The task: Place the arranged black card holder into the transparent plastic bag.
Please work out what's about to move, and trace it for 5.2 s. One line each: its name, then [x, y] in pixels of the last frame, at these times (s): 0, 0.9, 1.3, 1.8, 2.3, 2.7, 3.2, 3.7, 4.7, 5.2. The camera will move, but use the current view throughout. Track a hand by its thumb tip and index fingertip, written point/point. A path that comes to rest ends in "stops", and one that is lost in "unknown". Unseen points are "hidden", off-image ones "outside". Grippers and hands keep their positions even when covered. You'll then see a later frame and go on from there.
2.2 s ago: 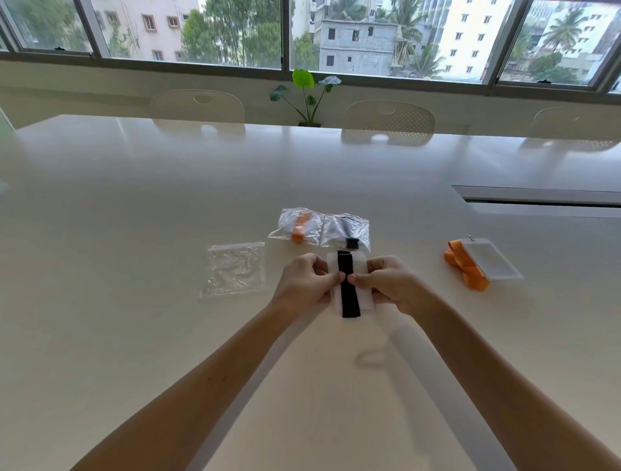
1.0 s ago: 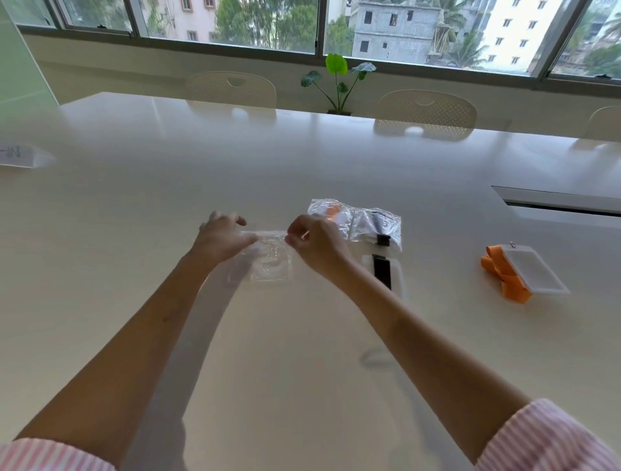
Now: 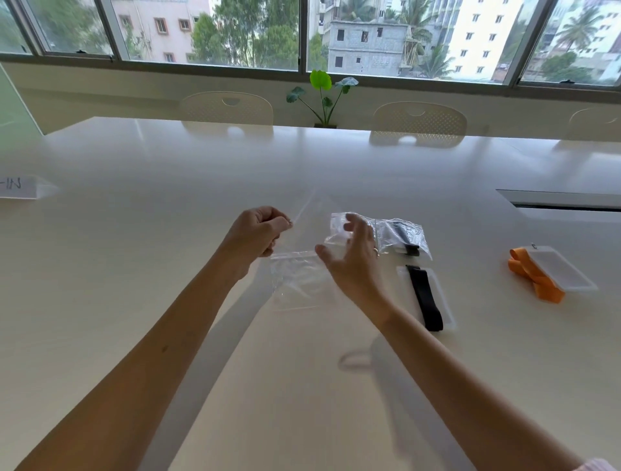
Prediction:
transparent zip bag: [309, 231] [391, 234] [390, 235] [375, 246] [377, 250] [375, 249] [378, 251] [382, 248] [362, 245] [373, 262]
left hand: [287, 222]/[292, 226] [363, 234]/[373, 239] [371, 237]/[370, 246] [375, 248]/[371, 254] [377, 254]/[368, 262] [362, 251]/[359, 264] [364, 253]/[358, 260] [345, 246]/[341, 263] [315, 230]/[319, 237] [355, 244]/[330, 208]
right hand: [318, 245]/[343, 216] [394, 238]/[387, 215] [391, 234]/[411, 212] [377, 238]/[371, 242] [380, 246]/[371, 252] [371, 255]/[368, 244] [379, 256]/[371, 251] [402, 250]/[406, 244] [380, 254]/[384, 219] [368, 286]/[371, 232]

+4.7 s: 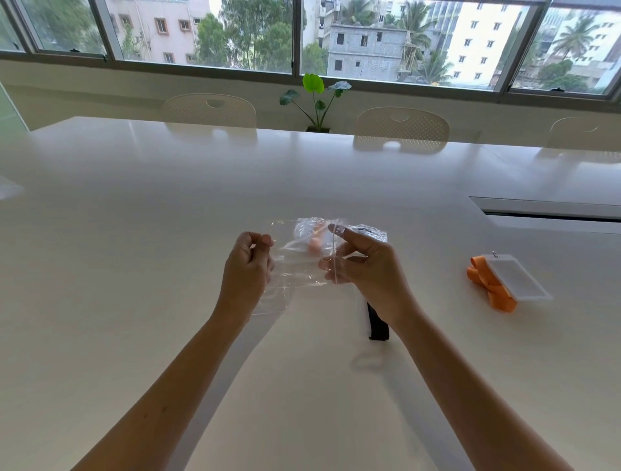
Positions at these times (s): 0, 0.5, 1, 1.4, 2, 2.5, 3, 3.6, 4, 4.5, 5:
card holder with black lanyard: [376, 318] [376, 318] [376, 318] [376, 318] [379, 303] [385, 291] [378, 295] [358, 310] [363, 304] [341, 307] [311, 334]
transparent zip bag: [301, 253] [307, 270] [323, 282] [308, 270] [309, 274] [314, 281] [314, 284] [309, 287] [311, 292] [316, 298] [310, 329]
left hand: [265, 237]/[268, 244] [296, 252]/[276, 216] [339, 308]/[326, 240] [331, 292]/[309, 241] [333, 296]/[312, 247] [337, 308]/[318, 253] [336, 309]/[311, 253] [336, 314]/[314, 255] [338, 320]/[320, 259] [349, 322]/[329, 256] [315, 275]/[331, 257]
right hand: [325, 263]/[326, 227] [308, 295]/[317, 240] [324, 282]/[320, 251] [381, 303]/[398, 274] [368, 321]/[377, 306] [376, 302]/[378, 295] [376, 283]/[368, 263] [362, 282]/[358, 261] [364, 279]/[358, 264] [337, 287]/[346, 269] [328, 290]/[341, 279]

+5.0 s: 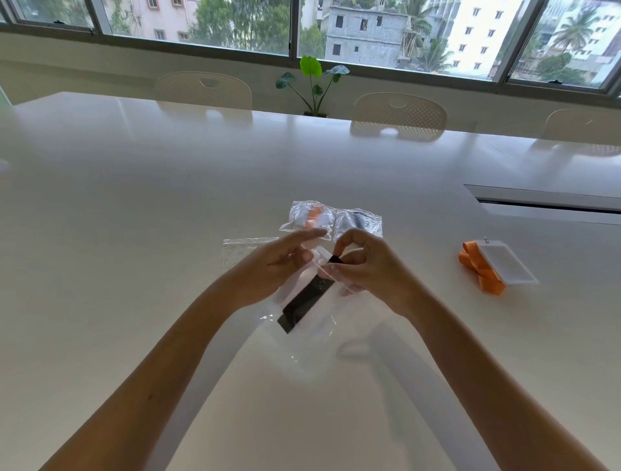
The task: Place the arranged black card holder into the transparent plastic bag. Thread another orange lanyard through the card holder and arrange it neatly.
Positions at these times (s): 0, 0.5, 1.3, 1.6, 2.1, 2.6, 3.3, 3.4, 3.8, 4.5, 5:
card holder with black lanyard: [309, 296] [314, 320] [326, 310] [322, 305] [297, 265] [255, 250] [318, 244] [344, 247] [471, 240] [469, 238] [488, 245]
transparent zip bag: [305, 307] [312, 320] [324, 311] [319, 306] [296, 266] [253, 251] [314, 244] [342, 246] [471, 240] [467, 238] [488, 246]
left hand: [311, 254]/[327, 237] [307, 263]/[308, 266] [309, 266]/[314, 263] [297, 256]/[309, 255] [289, 224]/[298, 214] [263, 214]/[267, 222] [301, 206]/[295, 218] [314, 207]/[303, 219] [359, 211]/[354, 221] [394, 281]/[391, 270] [394, 283]/[390, 266]
right hand: [322, 269]/[336, 259] [324, 269]/[329, 273] [347, 276]/[339, 257] [345, 268]/[334, 252] [341, 244]/[345, 243] [328, 234]/[328, 234] [359, 218]/[358, 223] [370, 221]/[371, 227] [404, 234]/[409, 226] [418, 226]/[427, 224] [465, 227]/[472, 222]

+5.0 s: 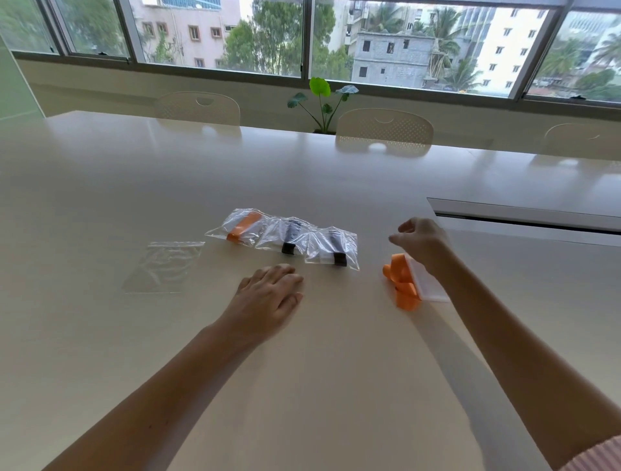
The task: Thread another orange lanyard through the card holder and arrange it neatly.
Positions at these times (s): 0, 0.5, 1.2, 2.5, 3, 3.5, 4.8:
card holder with orange lanyard: [417, 280] [428, 272] [413, 180] [395, 132] [403, 159] [387, 207] [405, 194]
left hand: [299, 292]/[303, 274] [299, 292]/[303, 276] [368, 201]/[359, 172] [386, 184]/[387, 211] [372, 173]/[371, 196] [354, 135]/[380, 138] [338, 248]/[304, 271]
right hand: [391, 238]/[404, 233] [424, 271]/[450, 253] [422, 172]/[410, 167] [408, 136]/[409, 127] [421, 156]/[417, 165] [400, 198]/[402, 204] [419, 194]/[417, 189]

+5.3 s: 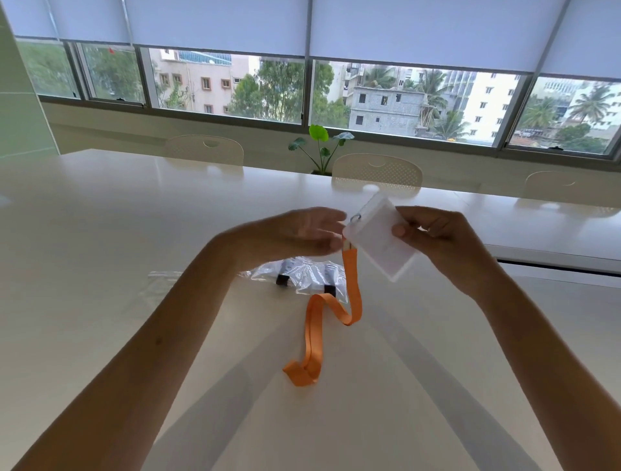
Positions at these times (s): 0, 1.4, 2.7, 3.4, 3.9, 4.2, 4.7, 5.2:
card holder with orange lanyard: [381, 237] [356, 234] [353, 254] [396, 305] [386, 295] [376, 274] [381, 258] [387, 260]
left hand: [340, 242]/[350, 225] [348, 217]/[355, 233] [331, 286]/[333, 283] [337, 280]/[332, 283] [372, 277]/[361, 277] [381, 291]/[374, 282] [377, 301]/[369, 296] [373, 304]/[377, 291]
right hand: [393, 230]/[386, 204] [364, 236]/[367, 225] [367, 254]/[355, 250] [389, 291]/[384, 286] [383, 272]/[384, 274] [383, 255]/[385, 262] [392, 246]/[394, 253] [398, 252]/[394, 255]

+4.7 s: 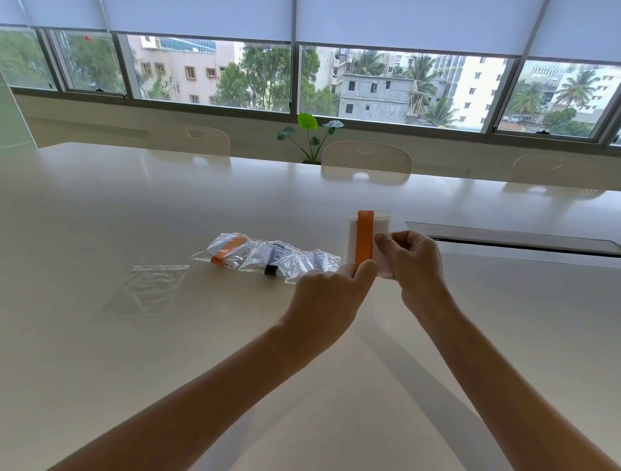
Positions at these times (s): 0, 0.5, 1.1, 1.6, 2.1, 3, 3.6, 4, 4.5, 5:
card holder with orange lanyard: [369, 244] [375, 245] [367, 249] [356, 256] [374, 248] [368, 261] [373, 265] [371, 272] [359, 287] [350, 303]
left hand: [365, 287]/[357, 282] [361, 290]/[365, 277] [351, 258]/[354, 254] [341, 231]/[342, 227] [358, 235]/[351, 235] [360, 284]/[361, 276] [367, 296]/[361, 285] [369, 315]/[354, 302] [353, 282]/[350, 283] [331, 281]/[325, 283]
right hand: [380, 231]/[382, 238] [386, 237]/[382, 241] [369, 250]/[366, 249] [359, 250]/[366, 259] [369, 242]/[381, 239] [371, 249]/[370, 249] [367, 252]/[368, 249] [362, 258]/[367, 256] [351, 275]/[355, 275] [339, 298]/[341, 295]

